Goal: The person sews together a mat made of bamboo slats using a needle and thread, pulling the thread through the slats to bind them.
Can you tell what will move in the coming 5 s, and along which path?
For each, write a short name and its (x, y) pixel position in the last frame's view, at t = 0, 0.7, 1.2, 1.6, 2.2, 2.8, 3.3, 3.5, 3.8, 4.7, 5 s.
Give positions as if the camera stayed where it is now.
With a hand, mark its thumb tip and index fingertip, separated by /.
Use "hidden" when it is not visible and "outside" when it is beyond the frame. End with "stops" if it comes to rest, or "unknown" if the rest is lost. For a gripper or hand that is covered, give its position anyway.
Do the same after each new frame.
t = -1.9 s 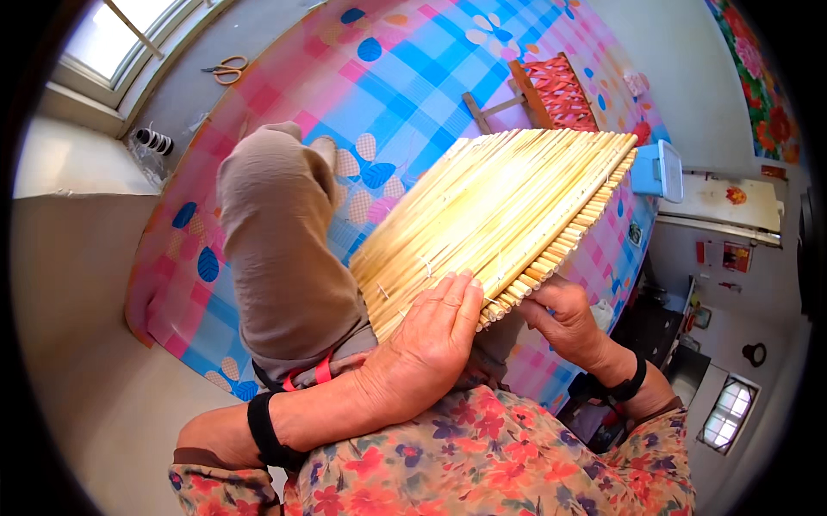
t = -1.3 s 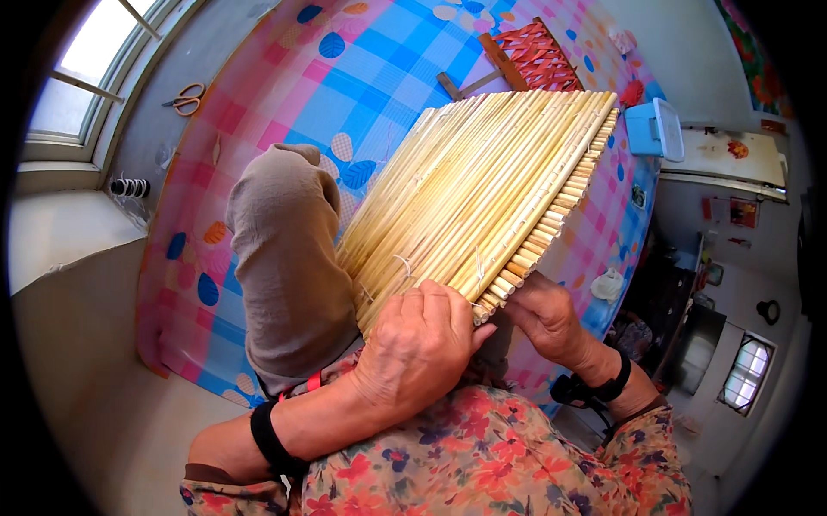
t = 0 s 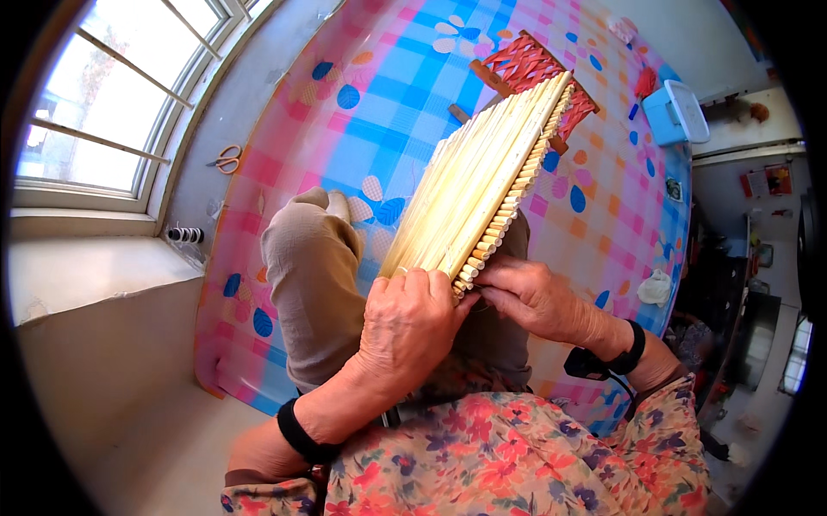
bamboo slat mat: (478, 187) (478, 178) (470, 175) (468, 172) (464, 161) (463, 164) (443, 158) (435, 164) (429, 167) (436, 155) (433, 153)
sewing needle with thread: hidden (470, 287) (460, 287) (442, 274) (431, 270) (434, 271) (436, 265) (409, 257) (398, 268) (391, 258) (388, 258)
left hand: (471, 302)/(435, 298) (451, 288)/(427, 297) (443, 284)/(421, 294) (423, 284)/(405, 271) (410, 275)/(400, 264) (412, 278)/(404, 269) (374, 263)/(367, 248) (367, 268)/(361, 249) (354, 271)/(350, 253) (363, 261)/(358, 246) (359, 261)/(356, 247)
right hand: (487, 296)/(470, 281) (490, 298)/(483, 287) (475, 295)/(479, 287) (461, 283)/(467, 276) (451, 282)/(458, 277) (459, 284)/(465, 279) (463, 280)/(458, 274) (436, 275)/(428, 266) (427, 287)/(418, 271) (423, 277)/(410, 260) (421, 275)/(409, 261)

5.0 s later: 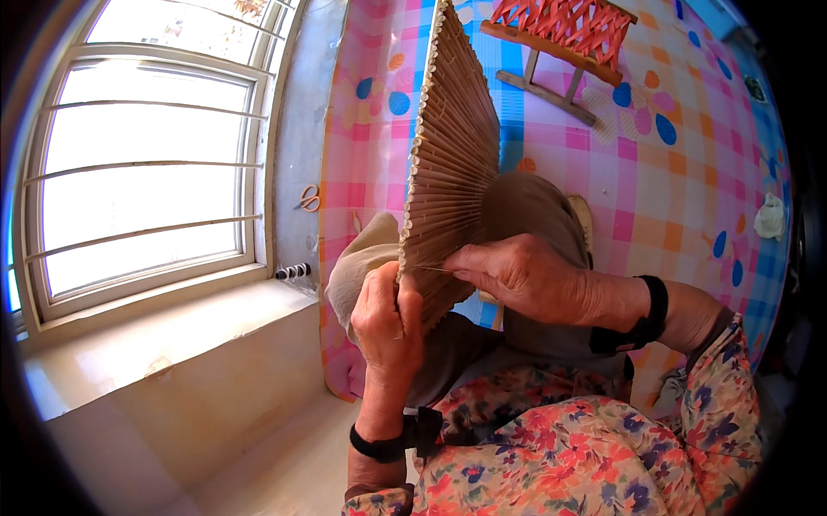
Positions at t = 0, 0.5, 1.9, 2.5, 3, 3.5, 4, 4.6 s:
bamboo slat mat: (447, 152) (449, 153) (449, 153) (471, 159) (441, 176) (446, 198) (449, 212) (445, 211)
sewing needle with thread: (432, 268) (431, 272) (427, 267) (478, 275) (487, 269) (495, 263) hidden hidden
left hand: (404, 278)/(402, 264) (400, 280)/(397, 267) (400, 283)/(397, 269) (459, 284)/(445, 287) (460, 283)/(445, 285) (473, 309)/(447, 281) (474, 319)/(461, 285) (465, 322)/(455, 287)
right hand: (467, 278)/(455, 266) (464, 282)/(454, 270) (471, 282)/(471, 278) (508, 279)/(514, 276) (490, 270)/(484, 266) (509, 268)/(496, 256) (540, 274)/(523, 267) (529, 273)/(511, 267)

